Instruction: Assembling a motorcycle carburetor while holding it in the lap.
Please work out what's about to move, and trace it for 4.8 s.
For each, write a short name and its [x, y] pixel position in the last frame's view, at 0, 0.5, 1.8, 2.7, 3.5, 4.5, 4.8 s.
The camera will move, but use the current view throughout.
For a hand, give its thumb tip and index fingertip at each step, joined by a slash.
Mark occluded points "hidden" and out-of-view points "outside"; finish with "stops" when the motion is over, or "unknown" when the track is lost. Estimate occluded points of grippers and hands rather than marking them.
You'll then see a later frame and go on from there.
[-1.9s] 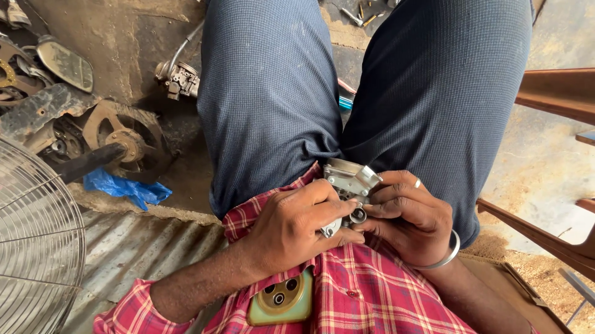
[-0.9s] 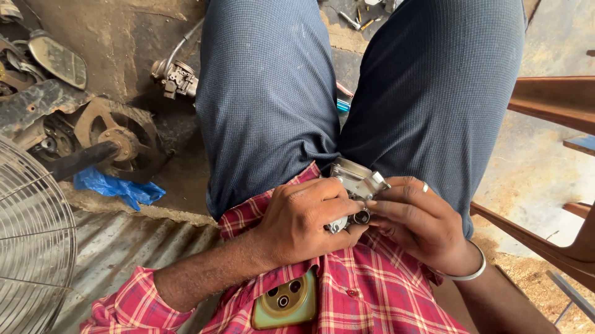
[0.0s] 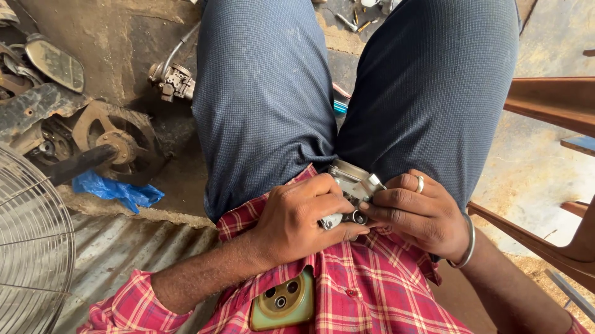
left hand: [363, 238]/[345, 213] [365, 228]/[356, 210] [371, 236]/[354, 214] [355, 222]/[352, 208] [350, 225]/[346, 205] stops
right hand: [371, 228]/[362, 207] [381, 225]/[366, 205] [381, 212]/[377, 216] [374, 225]/[377, 210] [369, 207]/[367, 207] [374, 213]/[375, 222] [356, 241]/[361, 234]

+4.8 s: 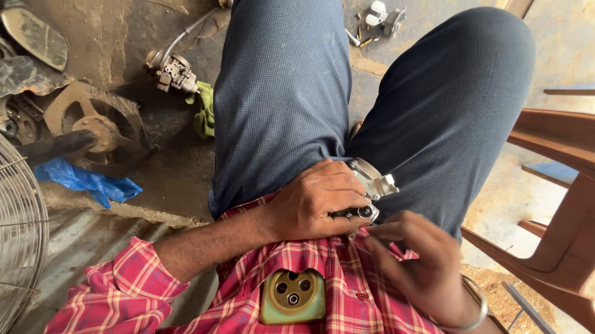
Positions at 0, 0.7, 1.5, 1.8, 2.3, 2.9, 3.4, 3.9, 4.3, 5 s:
small silver throttle pulley: hidden hidden hidden [394, 144] [400, 213] [377, 222] [374, 213] [374, 211] [378, 217] [376, 216]
right hand: [373, 239]/[379, 232] [342, 181]/[315, 177] [339, 172]/[318, 162] [412, 155]/[409, 130] [422, 231]/[411, 194] [385, 241]/[392, 219] [394, 223]/[385, 211] [384, 220]/[385, 210] [370, 243]/[390, 227] [386, 231]/[386, 224]

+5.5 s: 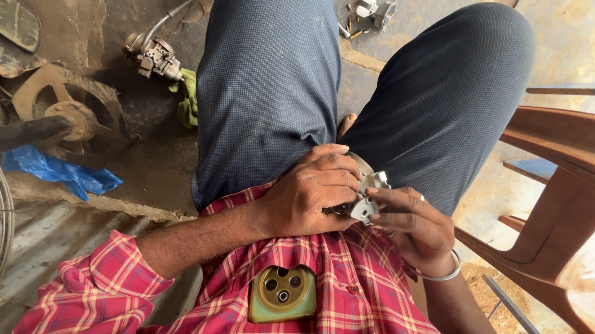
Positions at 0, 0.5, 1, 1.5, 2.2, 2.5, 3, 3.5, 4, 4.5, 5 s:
silver carburetor body: [365, 182] [365, 182] [355, 184] [353, 185] [354, 184] [353, 186] [351, 185] [347, 180] [356, 183] [357, 183] [354, 174]
small silver throttle pulley: [364, 211] [363, 209] [361, 210] [358, 213] [356, 212] [356, 208] [356, 207] [355, 197] [356, 200] [347, 201] [333, 193]
left hand: [357, 222]/[356, 202] [358, 225]/[356, 203] [353, 224]/[351, 204] [358, 229]/[350, 206] [349, 228]/[345, 208] [350, 217]/[348, 200] [355, 222]/[345, 205] [349, 215]/[347, 194] [348, 217]/[353, 196] [339, 215]/[345, 194] [343, 217]/[336, 186]
right hand: [372, 223]/[375, 217] [367, 230]/[367, 217] [361, 234]/[364, 218] [362, 236]/[365, 220] [391, 215]/[397, 198] [364, 233]/[355, 214] [373, 228]/[363, 212] [373, 214]/[362, 199] [401, 212]/[397, 208] [353, 225]/[378, 176] [344, 216]/[350, 187]

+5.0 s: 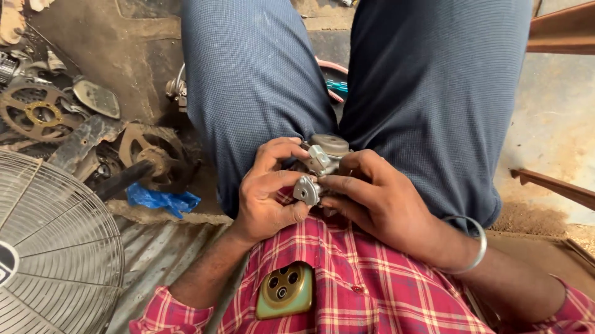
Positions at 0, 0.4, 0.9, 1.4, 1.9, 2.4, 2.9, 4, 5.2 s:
silver carburetor body: [324, 165] [321, 165] [322, 171] [320, 172] [317, 174] [319, 173] [323, 171] [318, 179] [314, 174]
small silver throttle pulley: [306, 190] [303, 192] [305, 206] [300, 206] [299, 210] [301, 212] [303, 206] hidden [328, 206]
left hand: [312, 213]/[312, 181] [310, 216]/[310, 183] [300, 213]/[293, 186] [307, 222]/[294, 190] [303, 226]/[299, 197] [305, 229]/[296, 200] [305, 219]/[306, 206] [316, 225]/[320, 212] [319, 223]/[318, 198]
right hand: [327, 209]/[323, 180] [322, 207]/[320, 180] [322, 216]/[325, 199] [319, 220]/[325, 207] [316, 224]/[322, 210] [318, 221]/[323, 209] [318, 217]/[325, 206] [331, 224]/[303, 175] [343, 229]/[331, 188]

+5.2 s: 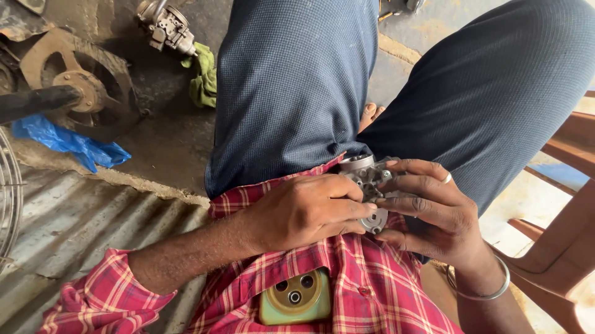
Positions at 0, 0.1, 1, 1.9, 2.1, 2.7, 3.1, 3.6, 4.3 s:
silver carburetor body: [366, 184] [366, 184] [381, 177] [447, 104] [443, 100] [427, 99] [426, 92] [421, 87] [426, 78]
small silver throttle pulley: [373, 220] [372, 219] [362, 190] [456, 124] [481, 107] [488, 102] [482, 104] [460, 104] [462, 100]
left hand: [361, 235]/[370, 211] [360, 234]/[371, 212] [362, 219]/[367, 158] [442, 68]/[451, 44] [430, 68]/[443, 37] [415, 64]/[419, 49] [427, 72]/[414, 44] [429, 75]/[406, 44] [445, 91]/[414, 33]
right hand: [376, 245]/[380, 203] [376, 242]/[379, 202] [385, 194]/[396, 159] [514, 55]/[490, 28] [553, 73]/[543, 47] [508, 92]/[512, 68] [456, 117]/[476, 63] [442, 122]/[455, 75] [434, 110]/[466, 71]

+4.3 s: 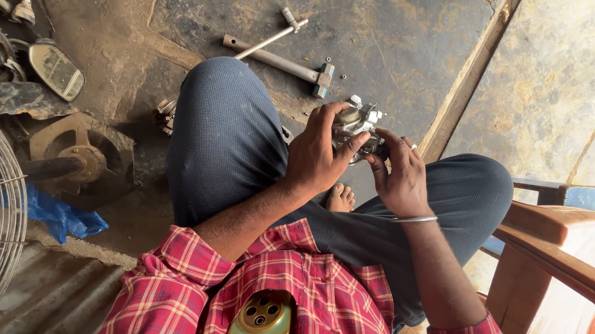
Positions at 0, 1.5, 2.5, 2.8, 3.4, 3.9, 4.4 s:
silver carburetor body: [356, 133] [356, 131] [344, 225] [344, 229] [346, 232] stops
small silver throttle pulley: [381, 148] [387, 145] [367, 236] [362, 247] [363, 253] [363, 252] [381, 247]
left hand: [367, 138]/[345, 105] [366, 138]/[348, 100] [353, 236]/[353, 197] [352, 242]/[353, 210] [355, 251]/[348, 197] [354, 252]/[350, 206] [355, 253]/[351, 207]
right hand: [365, 156]/[380, 130] [366, 154]/[393, 138] [358, 253]/[379, 229] [352, 263]/[373, 243] [361, 272]/[362, 234] [356, 266]/[361, 234] [377, 265]/[385, 231]

